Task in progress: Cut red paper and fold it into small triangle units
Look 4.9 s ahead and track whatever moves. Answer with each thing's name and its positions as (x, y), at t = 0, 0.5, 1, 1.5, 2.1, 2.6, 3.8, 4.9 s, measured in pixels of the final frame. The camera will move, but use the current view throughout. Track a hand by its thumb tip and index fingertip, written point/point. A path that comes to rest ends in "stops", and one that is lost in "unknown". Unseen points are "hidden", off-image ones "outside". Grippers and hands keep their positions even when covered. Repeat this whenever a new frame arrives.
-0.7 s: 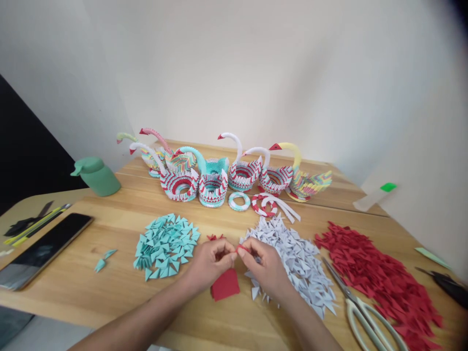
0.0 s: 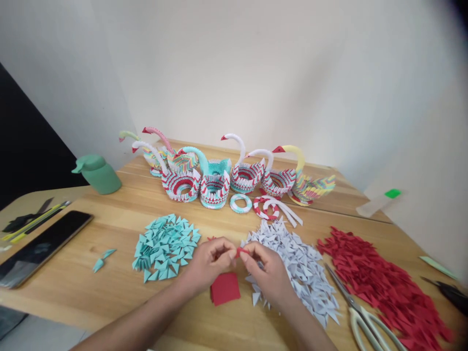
left hand: (238, 253)/(234, 261) (237, 252)/(235, 256) (237, 249)/(235, 254) (237, 249)/(230, 243) (234, 253)/(236, 253) (232, 252)/(235, 257) stops
right hand: (241, 253)/(243, 263) (242, 248)/(239, 256) (242, 248)/(239, 253) (239, 251)/(237, 244) (240, 249)/(236, 245) (242, 250)/(236, 246) stops

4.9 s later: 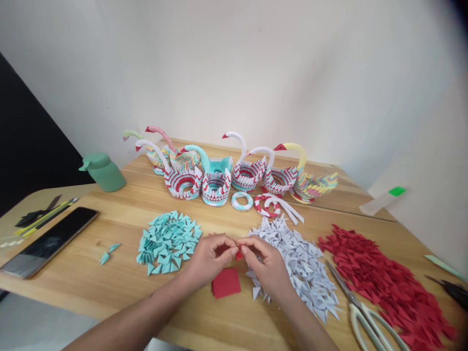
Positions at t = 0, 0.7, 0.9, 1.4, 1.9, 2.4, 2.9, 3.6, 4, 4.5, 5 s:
left hand: (237, 249)/(237, 256) (237, 249)/(237, 256) (237, 249)/(236, 257) (238, 250)/(237, 257) (237, 249)/(236, 255) (239, 250)/(237, 253) (239, 246)/(234, 249) (238, 243)/(231, 240) (239, 240)/(233, 248) stops

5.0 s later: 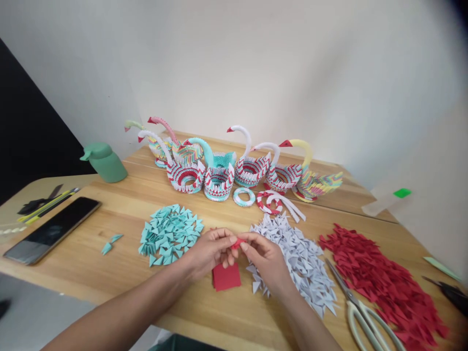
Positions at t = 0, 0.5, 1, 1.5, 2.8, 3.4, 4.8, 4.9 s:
left hand: (240, 237)/(235, 244) (239, 244)/(239, 236) (234, 247)/(244, 231) (238, 235)/(234, 243) (243, 250)/(244, 239) (235, 248)/(245, 244) (236, 243)/(241, 239) (239, 245)/(240, 236)

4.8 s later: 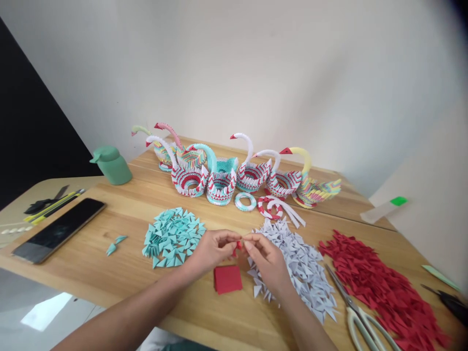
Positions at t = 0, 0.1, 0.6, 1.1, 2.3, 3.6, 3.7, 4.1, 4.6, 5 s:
left hand: (238, 246)/(242, 242) (241, 248)/(242, 240) (239, 251)/(245, 242) (236, 250)/(247, 237) (245, 241)/(242, 245) (243, 246)/(246, 249) (243, 246)/(246, 250) (242, 242)/(245, 245) (242, 243)/(244, 251) (237, 244)/(240, 253)

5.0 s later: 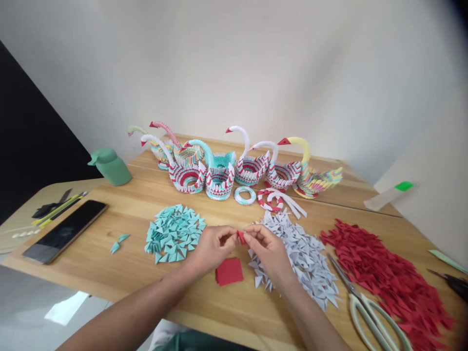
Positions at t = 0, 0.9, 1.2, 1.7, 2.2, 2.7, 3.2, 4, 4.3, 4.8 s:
left hand: (236, 237)/(239, 246) (239, 236)/(240, 242) (238, 237)/(240, 242) (240, 238)/(241, 242) (240, 237)/(241, 242) (238, 241)/(238, 248) (245, 242)/(244, 246) (243, 240)/(238, 250) (240, 239)/(239, 247) (238, 235)/(237, 246)

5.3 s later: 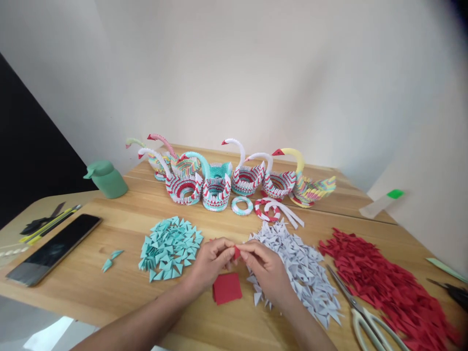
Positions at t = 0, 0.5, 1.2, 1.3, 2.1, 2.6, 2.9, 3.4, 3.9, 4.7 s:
left hand: (236, 248)/(236, 256) (239, 250)/(235, 253) (236, 255)/(239, 239) (237, 252)/(237, 239) (238, 254)/(237, 258) (242, 251)/(237, 260) (235, 244)/(235, 255) (238, 252)/(240, 253) (239, 259)/(244, 255) (238, 252)/(237, 264)
right hand: (244, 252)/(234, 248) (242, 252)/(233, 248) (244, 248)/(240, 245) (245, 246)/(240, 245) (241, 250)/(239, 252) (242, 249)/(239, 252) (247, 253)/(236, 250) (244, 251)/(239, 249) (245, 254)/(242, 257) (244, 252)/(238, 253)

